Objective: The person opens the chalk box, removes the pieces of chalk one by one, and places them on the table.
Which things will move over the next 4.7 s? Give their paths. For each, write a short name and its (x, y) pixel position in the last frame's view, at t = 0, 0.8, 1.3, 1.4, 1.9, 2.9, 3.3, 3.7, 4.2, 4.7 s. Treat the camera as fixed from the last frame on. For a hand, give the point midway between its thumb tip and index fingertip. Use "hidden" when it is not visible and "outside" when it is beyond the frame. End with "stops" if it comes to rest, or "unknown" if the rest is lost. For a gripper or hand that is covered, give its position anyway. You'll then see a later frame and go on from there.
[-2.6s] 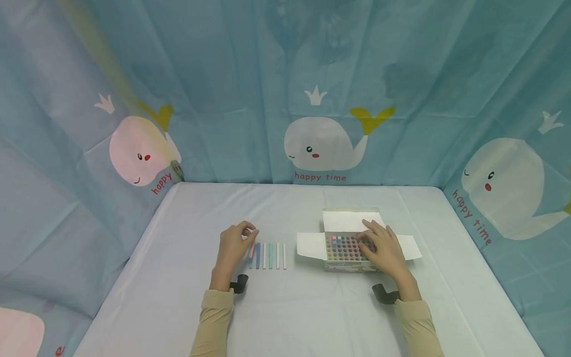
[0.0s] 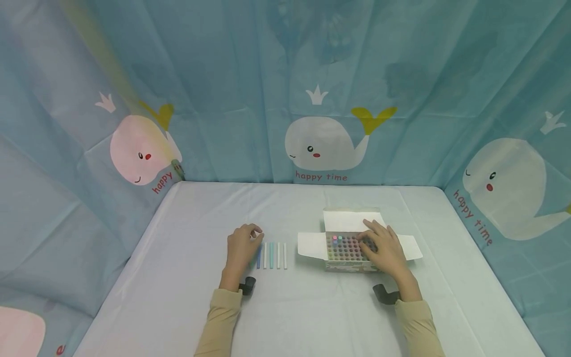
left hand: (256, 235) (283, 235) (306, 240) (310, 240) (328, 241) (335, 241) (336, 239) (337, 235) (336, 232) (330, 229)

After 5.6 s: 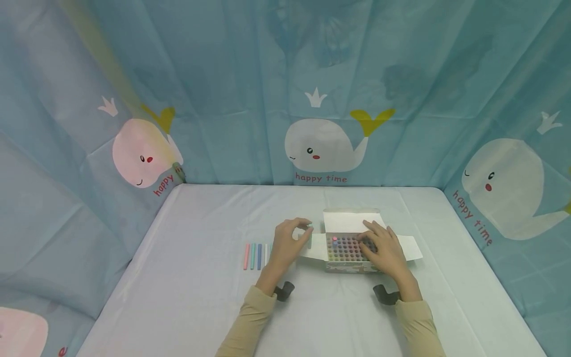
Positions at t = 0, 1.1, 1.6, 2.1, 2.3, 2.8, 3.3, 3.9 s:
teal chalk stick: (310, 236) (284, 237) (269, 240) (257, 247) (253, 249) (243, 254) (240, 257) (240, 258)
left hand: (306, 228) (280, 227) (266, 228) (254, 231) (249, 233) (240, 239) (236, 245) (236, 246)

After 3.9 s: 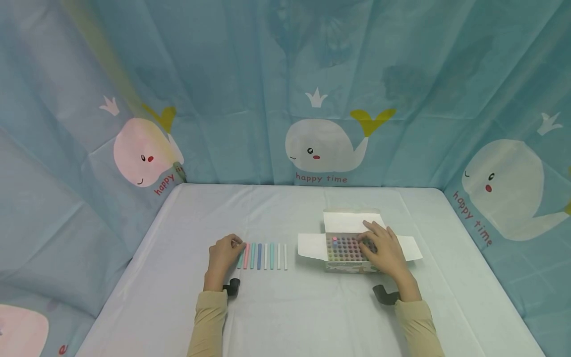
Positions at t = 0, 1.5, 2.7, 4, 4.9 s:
left hand: (236, 245) (245, 239) (303, 239) (329, 241) (331, 238)

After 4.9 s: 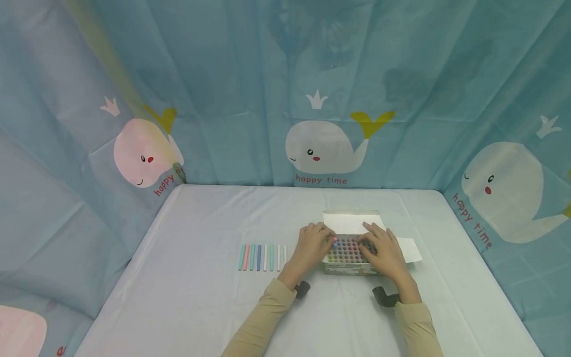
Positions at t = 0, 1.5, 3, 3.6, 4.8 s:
bright pink chalk stick: (335, 239) (317, 234) (258, 248) (241, 254) (233, 258)
left hand: (331, 240) (315, 227) (258, 235) (239, 239) (228, 248)

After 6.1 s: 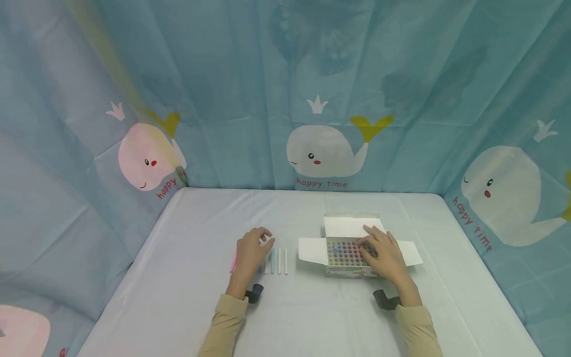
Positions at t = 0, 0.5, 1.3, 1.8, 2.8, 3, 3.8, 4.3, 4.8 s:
blue chalk stick: (335, 247) (335, 247) (335, 247) (335, 247) (330, 233) (326, 236) (286, 233) (262, 236) (245, 243)
left hand: (266, 239) (297, 238) (328, 248) (331, 251) (328, 233) (322, 230) (281, 224) (256, 225) (239, 231)

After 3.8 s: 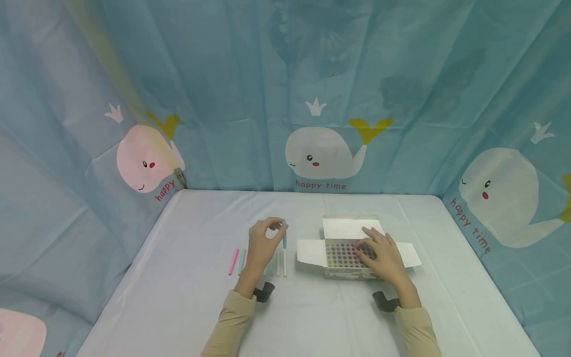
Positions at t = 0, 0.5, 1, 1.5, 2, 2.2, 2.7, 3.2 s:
blue chalk stick: (285, 235) (260, 237) (244, 244) (229, 252) (227, 258) (226, 259) (226, 260) hidden
left hand: (280, 225) (255, 227) (238, 232) (224, 236) (221, 245) (220, 248) (220, 251) unknown

